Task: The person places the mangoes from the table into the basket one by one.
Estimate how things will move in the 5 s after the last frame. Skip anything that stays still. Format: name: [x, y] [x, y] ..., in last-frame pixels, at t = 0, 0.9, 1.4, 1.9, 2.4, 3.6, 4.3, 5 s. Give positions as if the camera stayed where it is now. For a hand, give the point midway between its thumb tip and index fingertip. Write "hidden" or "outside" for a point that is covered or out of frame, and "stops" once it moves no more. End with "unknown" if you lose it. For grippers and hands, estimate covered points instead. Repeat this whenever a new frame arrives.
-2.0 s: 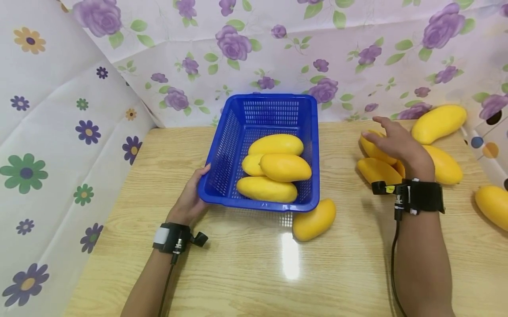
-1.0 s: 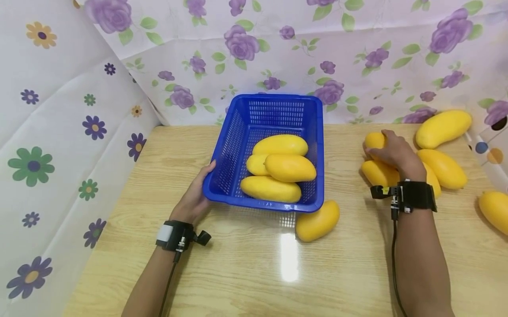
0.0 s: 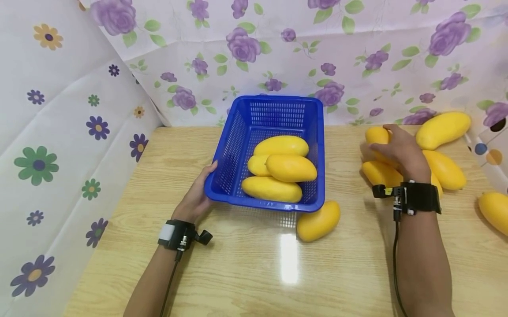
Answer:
small yellow-orange mango: [381, 143] [375, 136] [365, 135] [360, 136] [354, 138] [323, 150] [305, 156] [274, 165]
right hand: [370, 135] [366, 122] [358, 121] [351, 122] [345, 124] [311, 135] [292, 143] [264, 158]

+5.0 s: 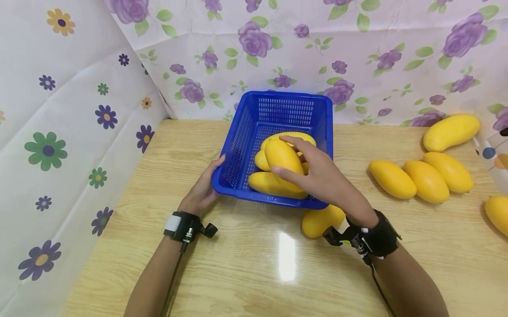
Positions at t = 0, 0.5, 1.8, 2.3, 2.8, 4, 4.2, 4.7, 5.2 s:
small yellow-orange mango: [284, 161] [268, 167] [244, 172] [244, 172] [248, 172] stops
right hand: [274, 154] [259, 161] [244, 171] [240, 169] [243, 176] [256, 170] [264, 164] [280, 155] [306, 138]

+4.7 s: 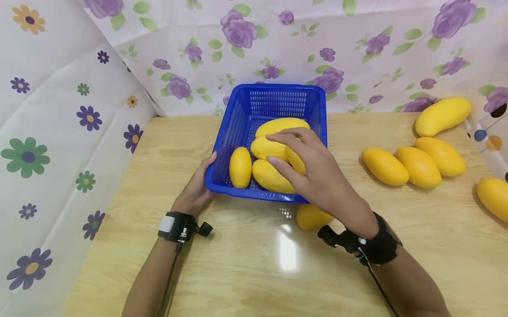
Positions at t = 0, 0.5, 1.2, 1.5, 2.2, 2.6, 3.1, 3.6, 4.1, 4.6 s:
right hand: [266, 150] [292, 132] [316, 116] [325, 112] [359, 102] [388, 100] [438, 108] [449, 112] [445, 121] [432, 134]

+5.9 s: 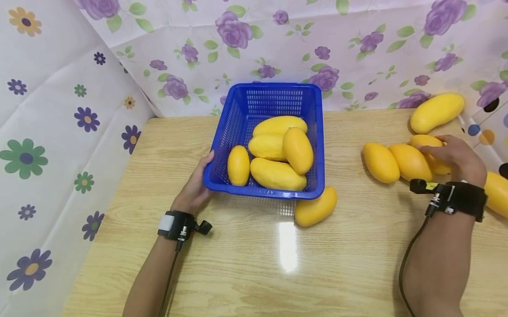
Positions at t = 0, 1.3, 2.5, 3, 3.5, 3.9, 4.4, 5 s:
yellow-orange mango: [432, 153] [432, 130] [391, 112] [370, 113] [348, 114] [331, 115] [309, 122] [287, 128]
right hand: [421, 142] [430, 117] [385, 100] [364, 101] [345, 102] [328, 102] [305, 109] [282, 117]

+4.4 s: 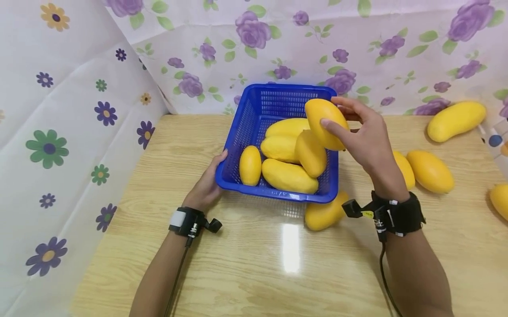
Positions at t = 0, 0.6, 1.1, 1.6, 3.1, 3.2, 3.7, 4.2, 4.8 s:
yellow-orange mango: [327, 124] [304, 130] [285, 137] [270, 142] stops
right hand: [323, 111] [299, 119] [279, 128] [262, 134] [270, 144] [270, 144] [268, 143] [265, 145] [272, 140]

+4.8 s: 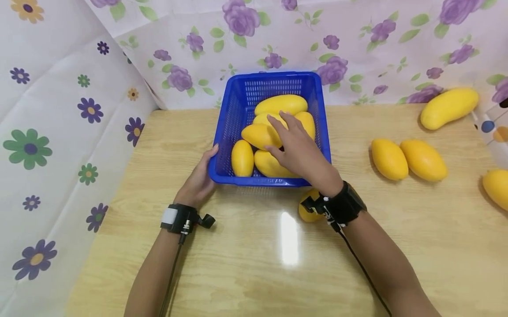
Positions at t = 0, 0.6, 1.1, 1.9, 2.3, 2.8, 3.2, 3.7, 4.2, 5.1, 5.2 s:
yellow-orange mango: [390, 159] [390, 159] [390, 159] [390, 159] [390, 159] [390, 159] [390, 159] [390, 159] [382, 157] [380, 151] [379, 151]
right hand: [263, 134] [292, 120] [321, 104] [340, 100] [343, 103] [350, 128] [344, 149] [356, 145] [366, 146] [367, 142] [369, 142]

